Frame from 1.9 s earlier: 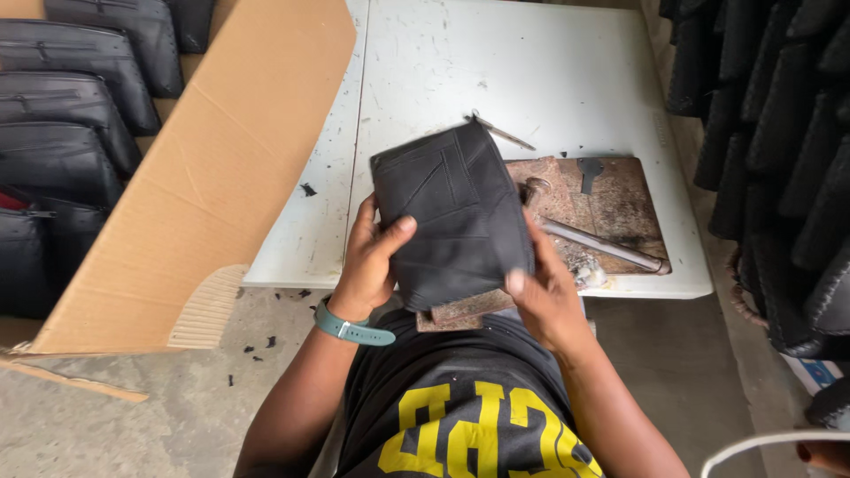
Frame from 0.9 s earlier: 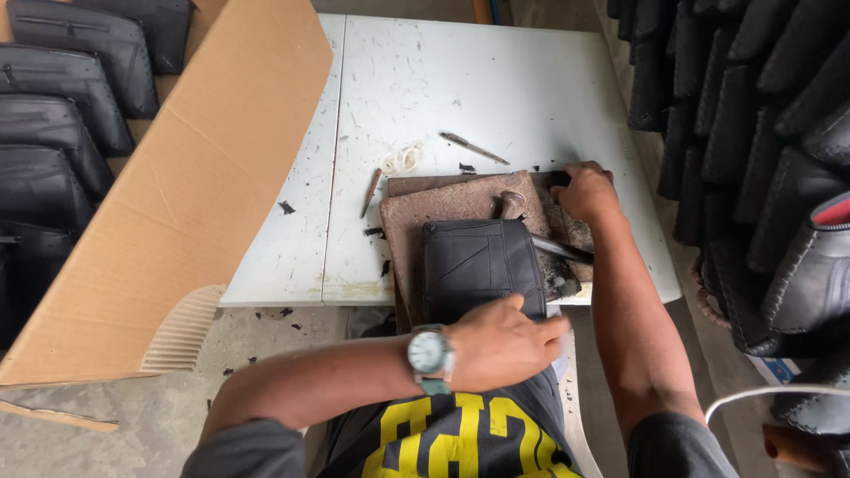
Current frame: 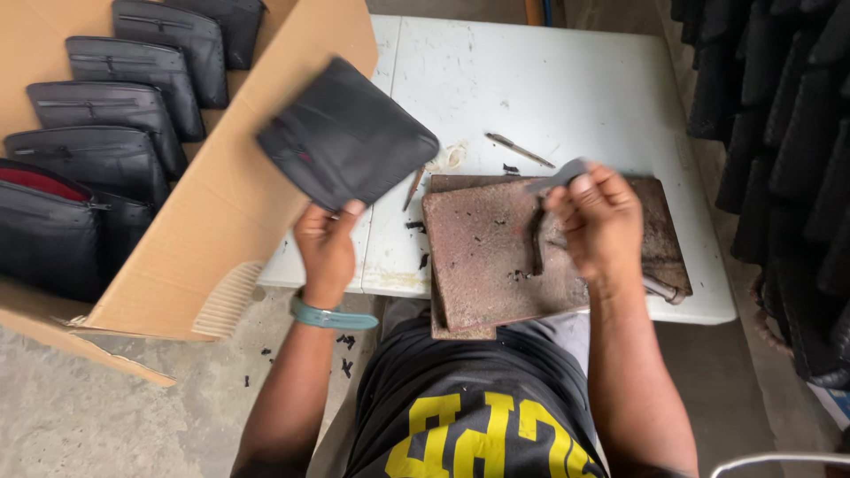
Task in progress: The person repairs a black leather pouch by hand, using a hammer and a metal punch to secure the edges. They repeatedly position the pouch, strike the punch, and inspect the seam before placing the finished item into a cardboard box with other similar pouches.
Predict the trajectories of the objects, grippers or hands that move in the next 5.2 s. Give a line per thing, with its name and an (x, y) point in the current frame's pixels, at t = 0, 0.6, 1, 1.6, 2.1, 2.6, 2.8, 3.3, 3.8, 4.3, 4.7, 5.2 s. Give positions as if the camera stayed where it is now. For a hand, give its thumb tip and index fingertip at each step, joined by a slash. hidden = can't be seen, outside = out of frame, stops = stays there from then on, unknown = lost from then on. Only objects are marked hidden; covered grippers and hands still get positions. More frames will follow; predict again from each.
black leather pouch with red lining: (348, 135) (397, 172) (403, 177) (363, 181) (447, 177) (529, 219) (532, 222) (528, 220) (532, 218) (530, 218) (542, 219) (538, 219)
small flat paddle-shaped leather template: (560, 177) (409, 226) (389, 207) (336, 203) (411, 193) (487, 226) (491, 234) (486, 229) (484, 236) (483, 234) (508, 234) (503, 233)
thin metal punch: (414, 187) hidden hidden (406, 194) (562, 128) (617, 244) (620, 248) (616, 263) (530, 271) (528, 271) (583, 276) (552, 273)
left hand: (357, 201)/(353, 187) (370, 200)/(378, 194) (378, 206)/(378, 205) (339, 210)/(334, 195) (412, 202)/(413, 173) (489, 233)/(498, 214) (493, 242)/(502, 218) (492, 234)/(497, 221) (453, 204)/(487, 224) (460, 212)/(499, 227) (507, 235)/(511, 232) (504, 235)/(508, 228)
right hand: (578, 181)/(575, 170) (437, 225)/(444, 213) (421, 205)/(430, 198) (413, 181)/(420, 183) (535, 137)/(548, 117) (575, 237)/(602, 205) (577, 240)/(603, 212) (573, 243)/(606, 220) (501, 251)/(507, 226) (503, 252)/(509, 226) (539, 245)/(550, 232) (520, 252)/(526, 231)

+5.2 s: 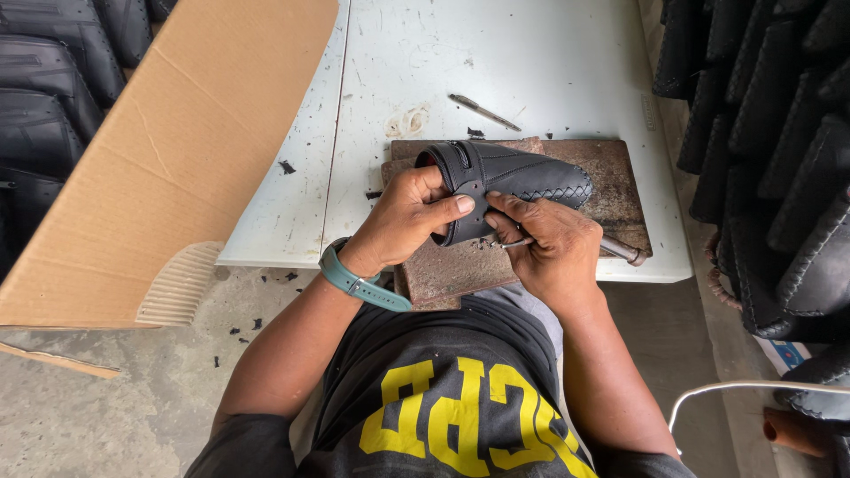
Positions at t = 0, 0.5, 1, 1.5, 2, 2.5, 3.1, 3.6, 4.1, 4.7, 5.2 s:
black leather pouch with red lining: (505, 186) (498, 188) (505, 188) (486, 180) (410, 157) (429, 147) (422, 132) (422, 108) (459, 156) (477, 181) (442, 196)
small flat paddle-shaped leather template: (469, 202) (457, 196) (475, 207) (471, 199) (441, 179) (413, 160) (444, 167) (426, 156) (435, 172) (433, 250) (425, 265)
thin metal punch: (518, 242) (527, 210) (525, 219) (522, 218) (482, 198) (461, 214) hidden hidden (486, 189) (456, 275) (460, 270)
left hand: (470, 204)/(475, 196) (462, 195)/(469, 181) (491, 208)/(494, 195) (481, 204)/(486, 185) (454, 204)/(459, 190) (417, 164)/(418, 150) (450, 169)/(446, 169) (432, 160)/(431, 150) (444, 174)/(440, 156) (425, 167)/(428, 186) (410, 140)/(431, 137)
right hand: (486, 220)/(492, 198) (527, 225)/(529, 185) (517, 223)/(515, 196) (504, 219)/(499, 189) (481, 202)/(476, 193) (459, 223)/(455, 199) (467, 199)/(460, 187) (464, 215)/(447, 209) (447, 191)/(455, 194) (470, 273)/(460, 266) (450, 275)/(460, 271)

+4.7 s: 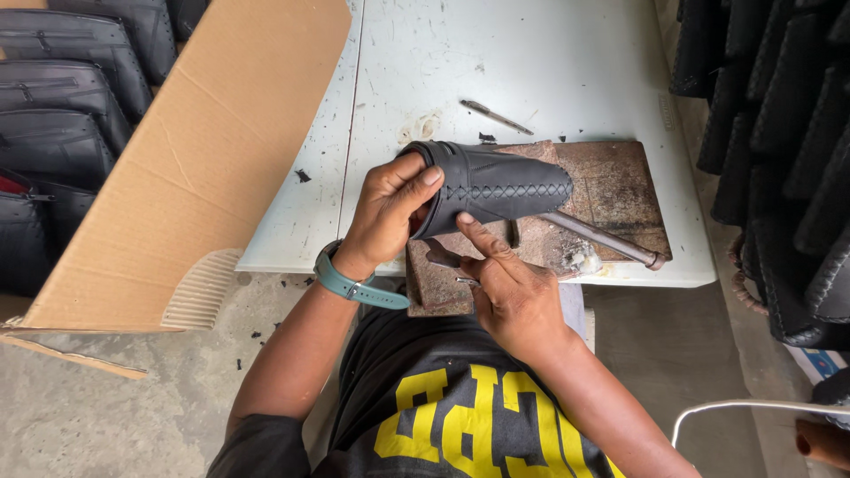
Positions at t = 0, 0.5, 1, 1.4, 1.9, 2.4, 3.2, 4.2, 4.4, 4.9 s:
black leather pouch with red lining: (487, 186) (455, 200) (504, 185) (502, 180) (502, 184) (501, 185) (503, 171) (445, 165) (414, 160) (439, 153)
small flat paddle-shaped leather template: (445, 255) (437, 269) (479, 247) (468, 222) (470, 219) (470, 219) (464, 183) (462, 193) (454, 186) (436, 169)
thin metal punch: (467, 280) (472, 275) (542, 247) (547, 224) (541, 224) (542, 223) (585, 213) hidden hidden (484, 212)
left hand: (436, 173)/(439, 192) (422, 146)/(443, 142) (459, 186)/(480, 176) (435, 209)/(464, 197) (452, 228)/(473, 196) (465, 230)/(474, 206) (466, 184)/(470, 164) (470, 193)/(474, 175) (469, 195)/(468, 186) (441, 169)/(437, 159)
right hand: (482, 277)/(471, 271) (462, 280)/(472, 276) (502, 251)/(505, 245) (493, 235)/(520, 229) (487, 231)/(521, 227) (486, 231)/(520, 226) (585, 209)/(574, 178) (498, 204)/(492, 182) (498, 201)/(487, 177) (482, 220)/(479, 198)

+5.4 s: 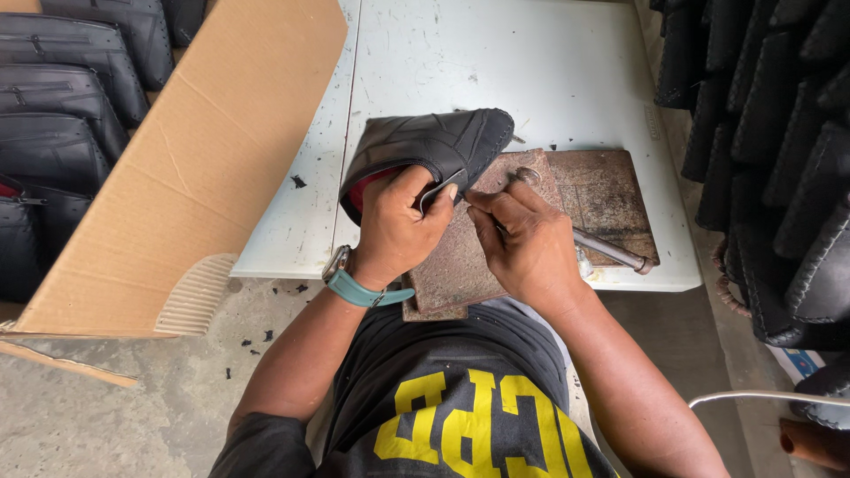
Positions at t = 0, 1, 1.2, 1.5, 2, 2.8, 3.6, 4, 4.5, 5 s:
black leather pouch with red lining: (425, 157) (444, 132) (403, 139) (377, 145) (387, 171) (391, 258) (393, 234) (389, 332) (388, 334) (379, 348)
small flat paddle-shaped leather template: (446, 186) (396, 171) (387, 168) (374, 164) (376, 182) (436, 203) (430, 132) stops
thin metal punch: (489, 216) (475, 217) (498, 178) (532, 122) (480, 149) stops
left hand: (452, 187)/(448, 177) (459, 202)/(461, 192) (441, 170)/(436, 171) (377, 168)/(371, 166) (374, 187)/(371, 188) (429, 189)/(425, 198) (394, 135)/(388, 98) (372, 453)/(388, 307) (360, 396)/(403, 335) (350, 411)/(389, 363)
right hand: (473, 214)/(470, 198) (489, 219)/(467, 216) (483, 229)/(458, 224) (526, 129)/(507, 117) (471, 132)/(471, 117) (417, 297)/(428, 262) (430, 279)/(435, 267) (451, 276)/(443, 278) (499, 291)/(511, 277) (557, 283)/(585, 270)

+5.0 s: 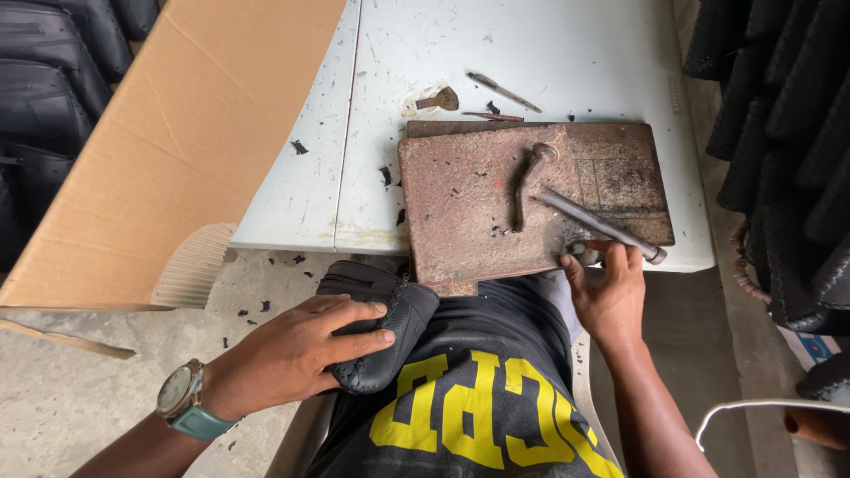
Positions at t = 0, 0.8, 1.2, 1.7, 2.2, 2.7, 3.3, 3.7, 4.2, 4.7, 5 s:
black leather pouch with red lining: (381, 323) (379, 299) (398, 281) (409, 270) (419, 277) (417, 271) (413, 279) (420, 276) (413, 283) stops
thin metal punch: (494, 116) (494, 116) (494, 116) (494, 116) (474, 105) (485, 77) (427, 252) (383, 233) (408, 223) (424, 225) (427, 227)
left hand: (351, 385)/(392, 338) (348, 352)/(387, 321) (369, 311)/(399, 282) (374, 299)/(405, 270) (382, 315)/(422, 287) (421, 299)/(436, 261) (414, 256)/(431, 244) (395, 238)/(407, 228) (421, 238)/(427, 239) (441, 241)/(431, 237) (440, 246)/(431, 240)
right hand: (562, 260)/(591, 248) (418, 282)/(422, 283) (423, 279)/(443, 269) (465, 122)/(466, 121) (462, 111)/(463, 110) (485, 69)/(474, 50) (435, 272)/(445, 256) (422, 318)/(415, 282) (440, 331)/(429, 290) stops

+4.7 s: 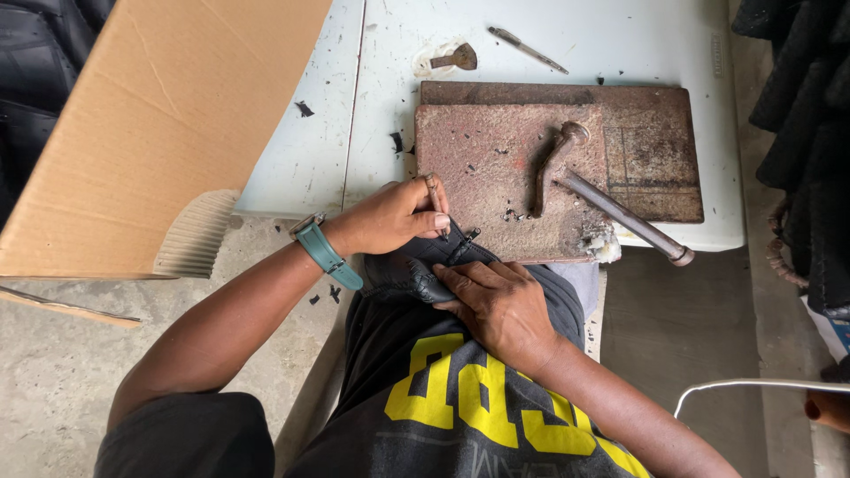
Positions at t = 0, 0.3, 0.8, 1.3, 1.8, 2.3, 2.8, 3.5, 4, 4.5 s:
black leather pouch with red lining: (425, 266) (426, 264) (432, 266) (429, 266) (431, 269) (434, 278) (426, 252) (421, 244) (412, 254) (411, 257)
thin metal punch: (437, 203) (440, 205) (455, 220) (457, 234) (453, 231) (445, 209) (453, 331) (441, 236) (432, 196) (431, 199)
metal claw hammer: (604, 203) (604, 203) (594, 194) (836, 122) (620, 179) (598, 195) (616, 203) stops
left hand: (451, 219)/(441, 214) (450, 225)/(440, 218) (453, 242)/(451, 233) (451, 252)/(449, 242) (455, 245)/(453, 237) (455, 228)/(437, 223) (454, 347)/(436, 331) (436, 251)/(428, 230) (439, 225)/(430, 223) (437, 227)/(432, 219)
right hand: (442, 308)/(437, 266) (442, 309)/(437, 266) (577, 197)/(601, 171) (658, 160)/(675, 135) (602, 183)/(608, 145) (588, 209)/(587, 173) (457, 265)/(468, 246) (445, 241)/(456, 216) (482, 297)/(447, 250) (483, 303)/(444, 250)

